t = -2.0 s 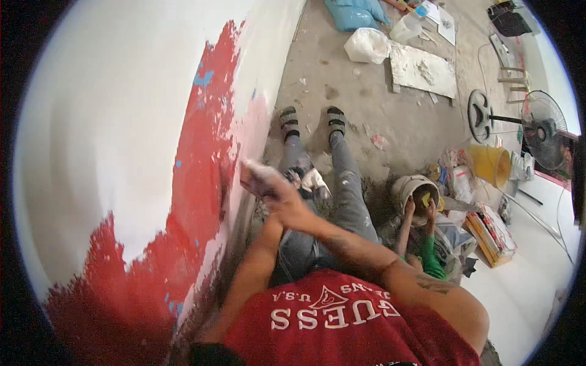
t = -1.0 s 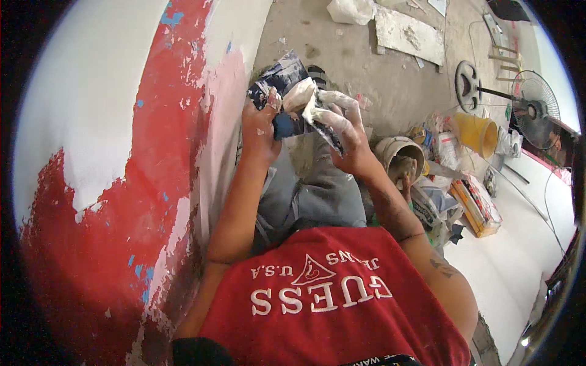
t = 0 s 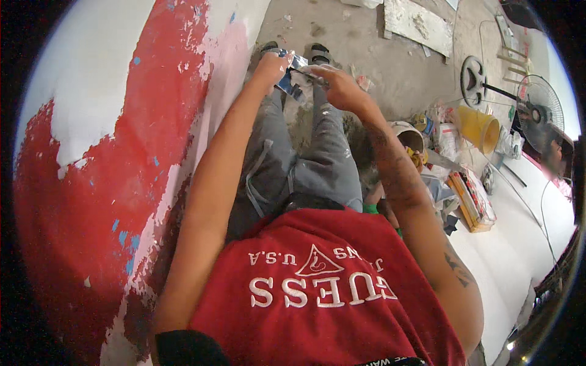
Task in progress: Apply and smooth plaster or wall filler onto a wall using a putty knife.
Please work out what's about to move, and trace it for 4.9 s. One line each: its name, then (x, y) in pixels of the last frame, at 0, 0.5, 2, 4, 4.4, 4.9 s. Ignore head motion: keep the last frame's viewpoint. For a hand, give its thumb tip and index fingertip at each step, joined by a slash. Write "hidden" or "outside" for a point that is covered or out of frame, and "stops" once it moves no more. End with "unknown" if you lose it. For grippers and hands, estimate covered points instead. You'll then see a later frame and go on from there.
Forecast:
blue steel scraper blade: (293, 73) (286, 62) (295, 67) (274, 57) (280, 51) (288, 46)
dark steel scraper blade: (311, 75) (308, 109) (356, 54) (375, 63) (371, 60) (343, 72)
left hand: (291, 55)/(284, 66) (278, 50)/(275, 54) (282, 53)/(288, 54) (257, 56)/(252, 43) (268, 51)/(257, 39) (279, 43)/(265, 34)
right hand: (331, 90)/(308, 70) (326, 116)/(301, 99) (370, 67)/(359, 41) (368, 89)/(371, 76) (368, 87)/(377, 68) (343, 93)/(346, 59)

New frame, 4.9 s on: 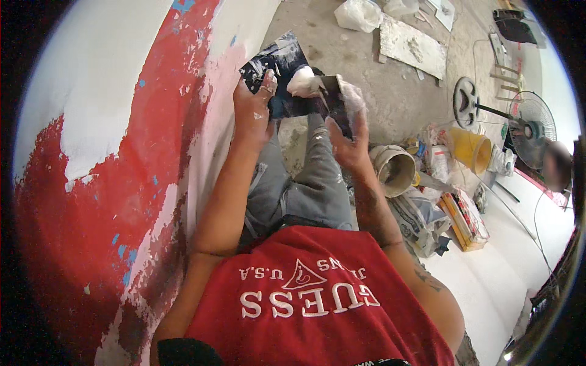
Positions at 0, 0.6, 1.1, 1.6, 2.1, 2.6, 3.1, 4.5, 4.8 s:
blue steel scraper blade: (284, 77) (279, 76) (284, 75) (277, 75) (266, 141) (260, 139) (264, 137) (272, 139) (278, 134)
dark steel scraper blade: (335, 103) (351, 92) (309, 103) (297, 140) (329, 101) outside outside outside (209, 47)
left hand: (276, 74)/(263, 63) (262, 67)/(266, 64) (276, 67)/(277, 72) (262, 74)/(266, 71) (255, 137)/(252, 136) (257, 132)/(252, 130) (260, 128)/(253, 128) (271, 130)/(264, 129) (265, 132)/(263, 126)
right hand: (334, 123)/(338, 90) (361, 107)/(351, 79) (332, 115)/(305, 91) (325, 152)/(292, 140) (341, 116)/(338, 82) outside outside outside (208, 67)/(216, 33)

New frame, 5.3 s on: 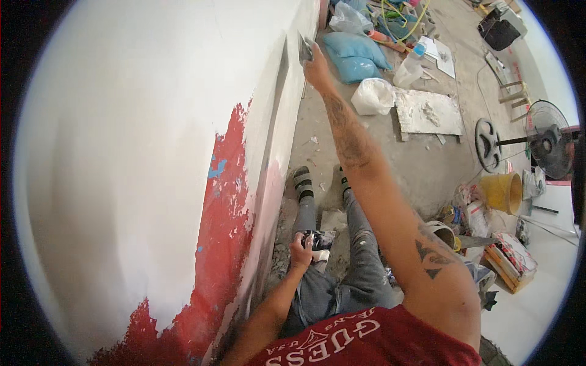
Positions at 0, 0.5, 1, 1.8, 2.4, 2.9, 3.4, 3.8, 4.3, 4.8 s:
blue steel scraper blade: (318, 245) (317, 245) (318, 245) (319, 245) (329, 237) (319, 216) (333, 199) (329, 196) (350, 193) (330, 191)
dark steel scraper blade: (305, 48) (275, 84) (282, 184) (282, 47) (251, 172) (425, 193) (420, 168) (391, 210) (390, 206) (363, 202)
left hand: (311, 238)/(304, 236) (310, 238)/(302, 236) (314, 241)/(307, 235) (311, 237)/(303, 236) (310, 235)/(307, 232) (299, 221)/(302, 215) (312, 196)/(312, 176) (313, 190)/(315, 183) (328, 184)/(333, 180) (330, 181)/(325, 184)
right hand: (310, 59)/(308, 42) (276, 100)/(282, 80) (287, 201)/(280, 173) (287, 65)/(288, 41) (257, 193)/(254, 157) (429, 207)/(429, 195) (414, 201)/(418, 186) (385, 228)/(389, 194) (368, 214)/(365, 193) (388, 211)/(362, 197)

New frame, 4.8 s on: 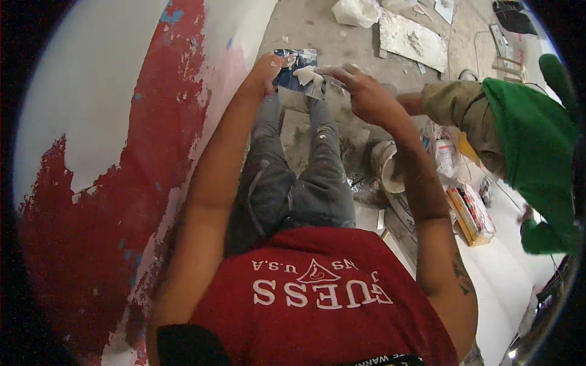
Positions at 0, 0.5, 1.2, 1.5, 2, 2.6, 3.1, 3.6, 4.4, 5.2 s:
blue steel scraper blade: (299, 72) (299, 80) (255, 143) (240, 151) (239, 154) (240, 149) (241, 148) (239, 149) stops
dark steel scraper blade: (331, 78) (310, 98) (319, 59) (277, 32) (261, 26) (260, 68) (259, 11) (229, 54) (257, 9) (244, 82)
left hand: (299, 61)/(293, 66) (293, 76)/(292, 73) (247, 137)/(243, 135) (236, 144)/(234, 144) (234, 146)/(233, 143) (232, 147)/(231, 143) (235, 141)/(231, 138) (237, 141)/(233, 138) (234, 143)/(233, 142) (233, 141)/(231, 136)
right hand: (358, 92)/(331, 71) (335, 111)/(307, 99) (324, 67)/(324, 49) (278, 43)/(278, 31) (264, 35)/(264, 23) (254, 73)/(256, 58) (261, 23)/(263, 7) (233, 70)/(239, 52) (264, 21)/(267, 6) (254, 93)/(252, 70)

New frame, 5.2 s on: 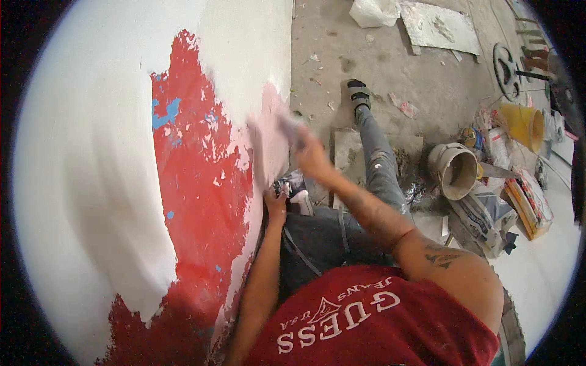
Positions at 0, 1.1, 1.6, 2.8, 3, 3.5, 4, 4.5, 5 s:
blue steel scraper blade: (294, 192) (297, 195) (303, 190) (347, 184) (328, 209) (339, 232) (350, 172) (336, 124) (345, 107)
dark steel scraper blade: (288, 130) (261, 117) (300, 26) (483, 172) (463, 216) (413, 246) (428, 110) (359, 132) (360, 151)
left hand: (290, 185)/(287, 178) (287, 187)/(283, 183) (294, 186)/(291, 182) (312, 203)/(299, 164) (302, 221)/(306, 187) (320, 227)/(333, 207) (322, 148)/(339, 153) (327, 106)/(328, 119) (335, 87)/(328, 99)
right hand: (302, 140)/(294, 116) (274, 134)/(268, 111) (300, 39)/(300, 22) (480, 210)/(513, 150) (450, 251)/(504, 202) (405, 242)/(406, 245) (439, 121)/(431, 90) (395, 141)/(368, 116) (377, 168)/(355, 145)

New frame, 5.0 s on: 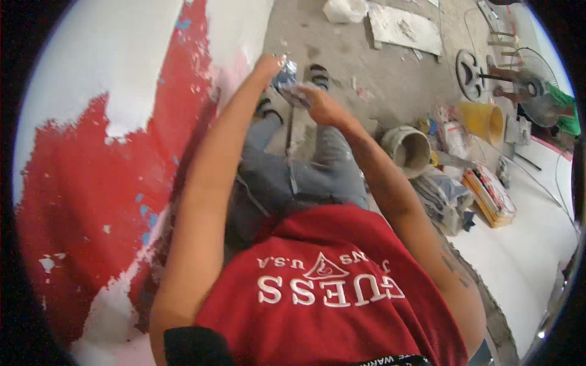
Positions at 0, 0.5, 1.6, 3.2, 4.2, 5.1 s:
blue steel scraper blade: (286, 73) (277, 141) (268, 151) (263, 108) (289, 132) (277, 139)
dark steel scraper blade: (293, 95) (281, 15) (174, 122) (338, 77) (296, 8) (188, 136)
left hand: (278, 56)/(272, 68) (264, 147)/(265, 139) (260, 164)/(261, 155) (253, 109)/(256, 101) (242, 134)/(264, 114) (244, 164)/(243, 125)
right hand: (308, 108)/(289, 90) (282, 28)/(277, 8) (187, 132)/(172, 100) (339, 112)/(355, 64) (280, 32)/(274, 7) (213, 122)/(197, 90)

